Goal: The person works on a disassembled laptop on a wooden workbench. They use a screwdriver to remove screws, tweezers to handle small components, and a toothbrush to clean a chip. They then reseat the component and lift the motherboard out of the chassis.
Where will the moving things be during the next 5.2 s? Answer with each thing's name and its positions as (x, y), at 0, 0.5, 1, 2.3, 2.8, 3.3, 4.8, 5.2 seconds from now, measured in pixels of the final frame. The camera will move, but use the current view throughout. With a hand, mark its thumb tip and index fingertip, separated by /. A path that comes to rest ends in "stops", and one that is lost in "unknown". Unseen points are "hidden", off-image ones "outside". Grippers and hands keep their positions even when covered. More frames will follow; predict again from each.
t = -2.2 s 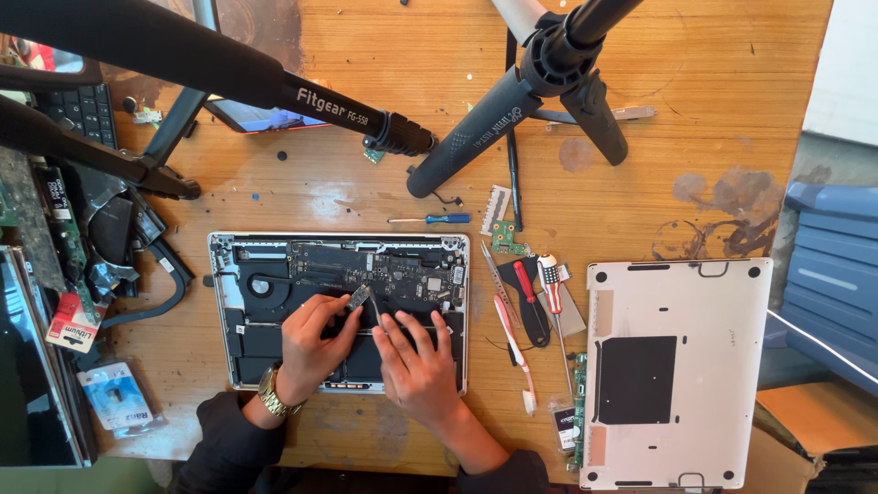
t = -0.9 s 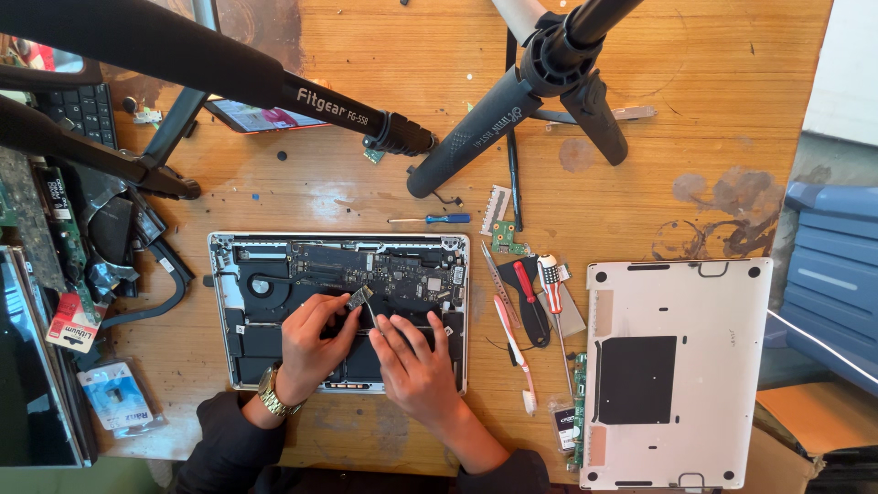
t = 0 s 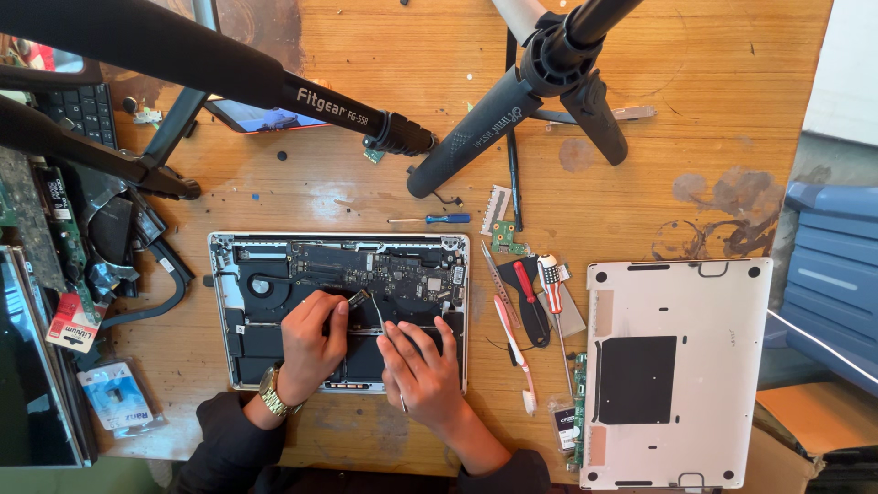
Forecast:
left hand: (343, 301)/(344, 301) (344, 300)/(345, 299) (360, 310)/(348, 292) (357, 307)/(349, 291) (346, 302)/(348, 292) (349, 305)/(349, 296) (341, 306)/(342, 303) (333, 306)/(338, 303)

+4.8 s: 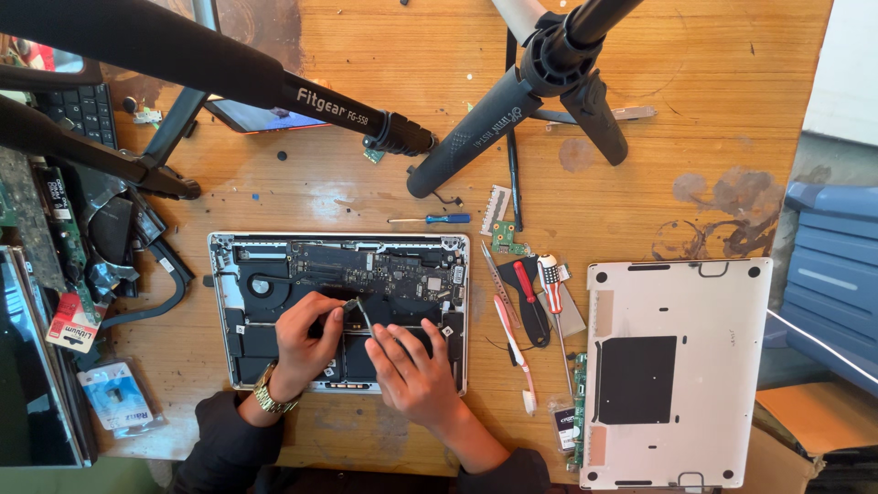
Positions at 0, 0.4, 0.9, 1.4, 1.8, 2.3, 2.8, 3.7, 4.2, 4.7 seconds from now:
small circuit board chip: (346, 306) (342, 310) (340, 310) (339, 298) (344, 308) (381, 344) (397, 344) (367, 330) (355, 317) (342, 309)
metal tweezers: (375, 339) (375, 340) (384, 340) (504, 309) (475, 313) stops
pink and white toothbrush: (517, 354) (517, 354) (517, 354) (517, 354) (517, 354) (517, 354) (517, 354) (516, 354) (518, 351) (474, 402)
left hand: (341, 306)/(342, 303) (333, 306)/(338, 304) (332, 306)/(339, 305) (324, 303)/(331, 290) (332, 312)/(338, 298) (368, 348)/(376, 336) (385, 350)/(394, 336) (356, 335)/(373, 315) (345, 320)/(360, 300) (328, 298)/(355, 292)
right hand: (381, 359)/(374, 339) (377, 363)/(370, 345) (386, 360)/(380, 343) (501, 340)/(491, 303) (501, 357)/(468, 309) (408, 365)/(413, 340) (407, 353)/(411, 337) (520, 342)/(535, 339) (515, 352)/(526, 352) (450, 401)/(455, 396)

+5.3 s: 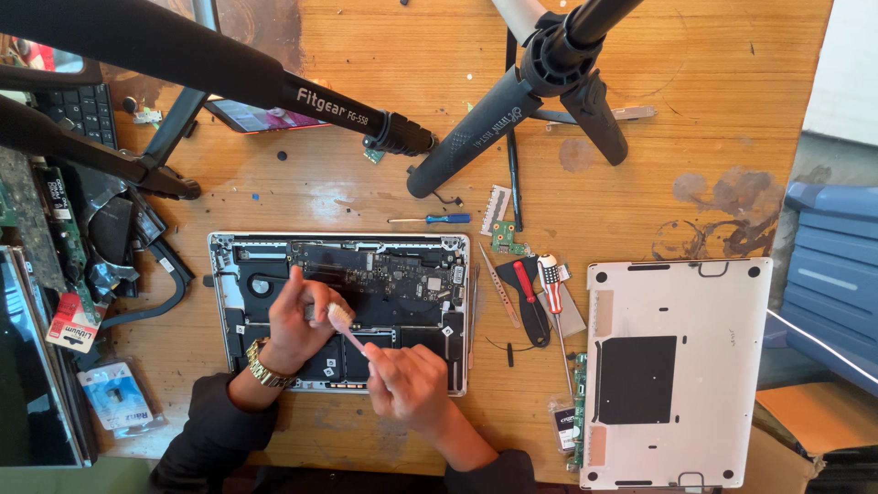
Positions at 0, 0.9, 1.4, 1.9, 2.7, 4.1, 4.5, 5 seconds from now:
small circuit board chip: (343, 326) (346, 354) (356, 337) (333, 313) (349, 304) (346, 306) (350, 313) (343, 301)
pink and white toothbrush: (373, 358) (370, 379) (381, 374) (393, 393) (404, 348) (368, 363) (376, 359) (375, 356)
left hand: (291, 267)/(314, 319) (289, 349)/(365, 357) (343, 336)/(362, 323) (319, 306)/(344, 309) (337, 295)/(362, 303) (337, 304)/(357, 306) stops
right hand: (374, 365)/(368, 340) (355, 364)/(358, 347) (353, 352)/(370, 331) (390, 381)/(388, 365) (401, 351)/(409, 330) (363, 364)/(372, 357) (369, 360)/(374, 351) (372, 357)/(376, 344)

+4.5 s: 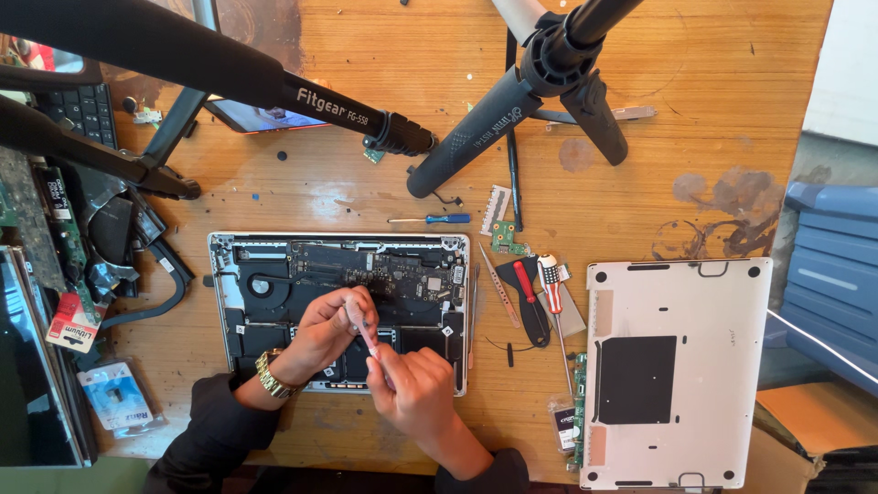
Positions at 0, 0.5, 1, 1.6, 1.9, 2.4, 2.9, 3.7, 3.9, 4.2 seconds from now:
small circuit board chip: (351, 313) (343, 300) (357, 318) (360, 321) (361, 322) (358, 321) (361, 317) (339, 300) stops
left hand: (341, 308)/(362, 309) (338, 308)/(358, 304) (350, 315)/(365, 313) (356, 320)/(368, 320) (356, 320)/(370, 320) (351, 318)/(368, 321) (354, 317)/(368, 316) (332, 304)/(350, 297) (331, 304)/(348, 294) (329, 301)/(345, 291)

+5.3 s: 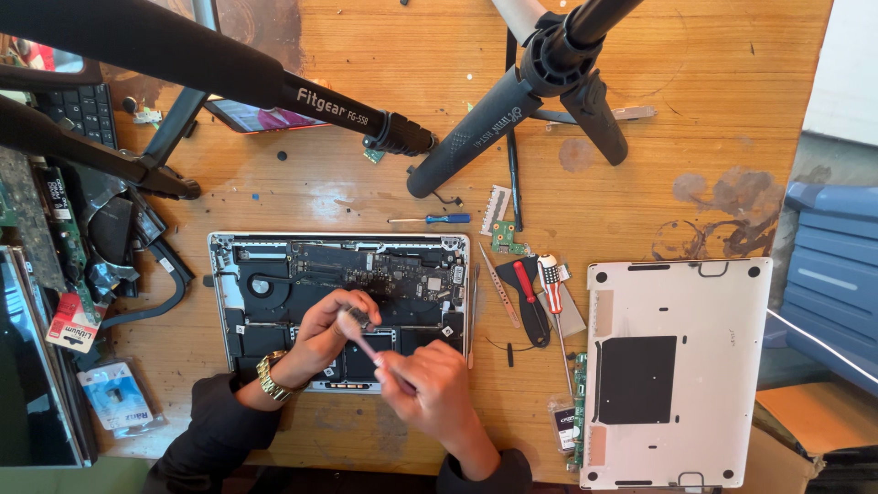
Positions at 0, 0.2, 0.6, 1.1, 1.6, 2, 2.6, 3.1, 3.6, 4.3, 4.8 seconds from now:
left hand: (352, 320)/(363, 312) (352, 320)/(363, 318) (352, 320)/(364, 316) (354, 318)/(365, 314) (355, 317)/(366, 317) (350, 319)/(362, 321) (345, 311)/(364, 312) (350, 318)/(369, 319) (336, 309)/(357, 301) (339, 310)/(360, 305) (351, 312)/(359, 310)
right hand: (381, 366)/(382, 359) (388, 360)/(390, 355) (384, 361)/(387, 351) (381, 355)/(386, 341) (379, 355)/(383, 339) (380, 359)/(385, 345) (377, 355)/(383, 342) (379, 357)/(389, 354) (376, 360)/(387, 356) (382, 359)/(393, 353) (391, 360)/(397, 350)

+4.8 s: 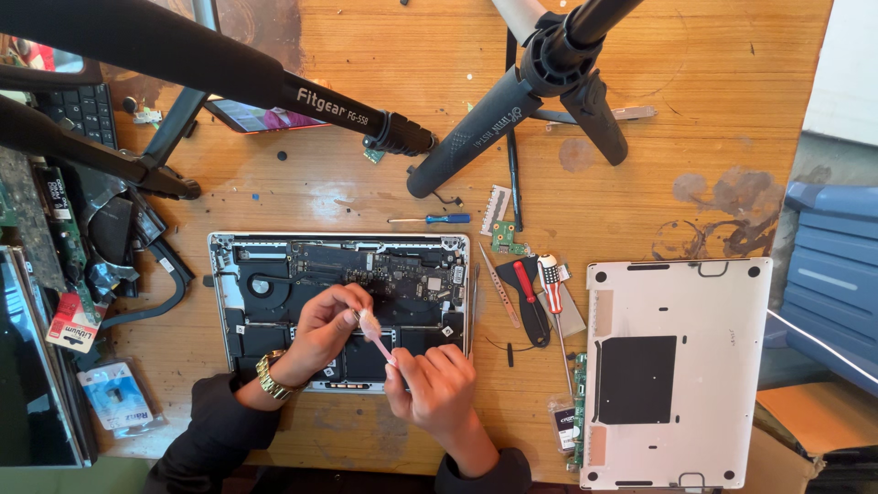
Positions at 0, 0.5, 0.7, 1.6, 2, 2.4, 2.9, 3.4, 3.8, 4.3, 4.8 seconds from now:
small circuit board chip: (361, 313) (367, 305) (366, 309) (368, 304) (368, 304) (357, 311) (357, 311) (357, 310) (348, 298) stops
pink and white toothbrush: (397, 368) (394, 360) (410, 350) (400, 356) (398, 351) (399, 352) (398, 355) (398, 355) (393, 351) (401, 350) (401, 347)
left hand: (351, 312)/(359, 310) (359, 314)/(369, 294) (360, 315)/(370, 297) (360, 316)/(368, 298) (363, 316)/(368, 299) (361, 319)/(364, 301) (360, 319)/(362, 303) (358, 317)/(362, 302) (345, 306)/(349, 285) (344, 306)/(349, 287) (347, 310)/(350, 294)
right hand: (392, 360)/(398, 350) (391, 356)/(398, 346) (403, 349)/(410, 336) (392, 353)/(398, 338) stops

